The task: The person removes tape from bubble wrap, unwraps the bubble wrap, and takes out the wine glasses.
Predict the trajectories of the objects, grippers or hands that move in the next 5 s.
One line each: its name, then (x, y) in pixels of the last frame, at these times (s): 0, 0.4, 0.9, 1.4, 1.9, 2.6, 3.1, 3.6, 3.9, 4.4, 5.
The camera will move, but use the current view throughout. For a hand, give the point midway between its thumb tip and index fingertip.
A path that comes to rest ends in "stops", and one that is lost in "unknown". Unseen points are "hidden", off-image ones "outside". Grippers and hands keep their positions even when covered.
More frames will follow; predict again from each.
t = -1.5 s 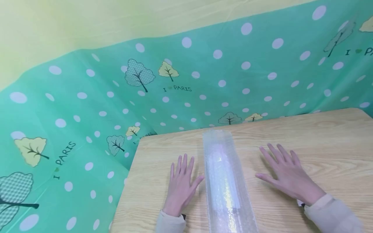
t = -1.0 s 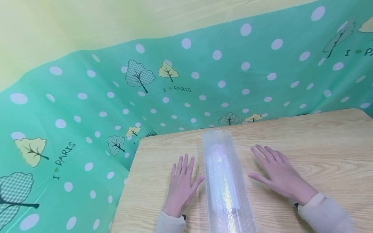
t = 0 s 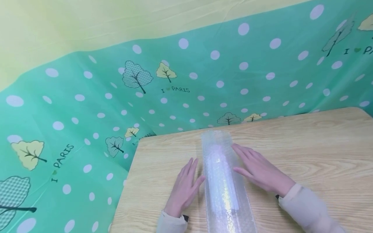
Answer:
left hand: (198, 168) (200, 166) (205, 166) (207, 168) stops
right hand: (232, 157) (226, 157) (224, 158) (221, 162) (219, 164) (218, 166) stops

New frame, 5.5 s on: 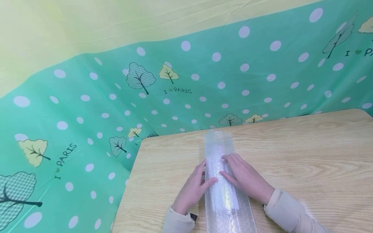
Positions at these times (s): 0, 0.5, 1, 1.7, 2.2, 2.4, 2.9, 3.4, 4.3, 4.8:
left hand: (209, 168) (208, 168) (208, 168) (218, 174) (217, 174) (216, 175) (214, 174) (212, 173) (209, 172) (206, 171)

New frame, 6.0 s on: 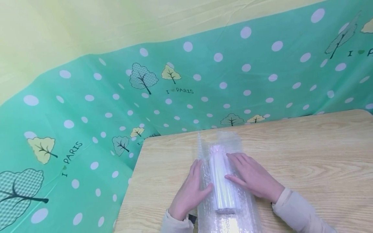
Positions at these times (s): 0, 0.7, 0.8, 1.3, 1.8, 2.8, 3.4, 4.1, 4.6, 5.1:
clear bubble wrap sheet: (226, 183) (226, 183) (226, 183) (228, 184) (230, 183) (231, 183) stops
left hand: (205, 172) (202, 173) (201, 173) (198, 174) (196, 175) (189, 177) (184, 179) (180, 178) (179, 179) (176, 178)
right hand: (225, 166) (232, 165) (233, 165) (243, 164) (251, 163) (258, 162) (261, 162) (270, 163) (276, 164) (277, 161)

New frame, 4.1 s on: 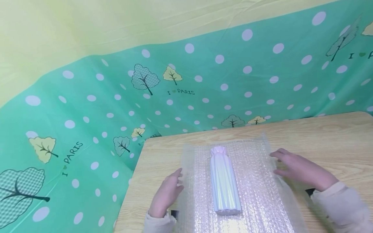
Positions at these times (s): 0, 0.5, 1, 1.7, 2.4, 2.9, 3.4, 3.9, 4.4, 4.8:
left hand: (180, 179) (179, 180) (176, 179) (185, 173) (191, 169) (195, 168) (200, 169) (205, 169) (208, 168) (212, 170)
right hand: (270, 165) (276, 166) (278, 162) (270, 155) (259, 158) (250, 160) (243, 163) (236, 164) (230, 167) (227, 169)

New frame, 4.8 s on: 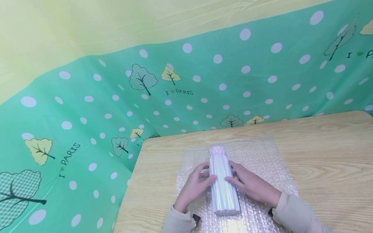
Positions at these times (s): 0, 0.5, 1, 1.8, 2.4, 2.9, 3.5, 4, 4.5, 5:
white ribbed vase: (222, 181) (222, 180) (223, 180) (223, 180) (223, 176) (222, 174) (222, 172) (222, 172) (222, 169) (222, 167)

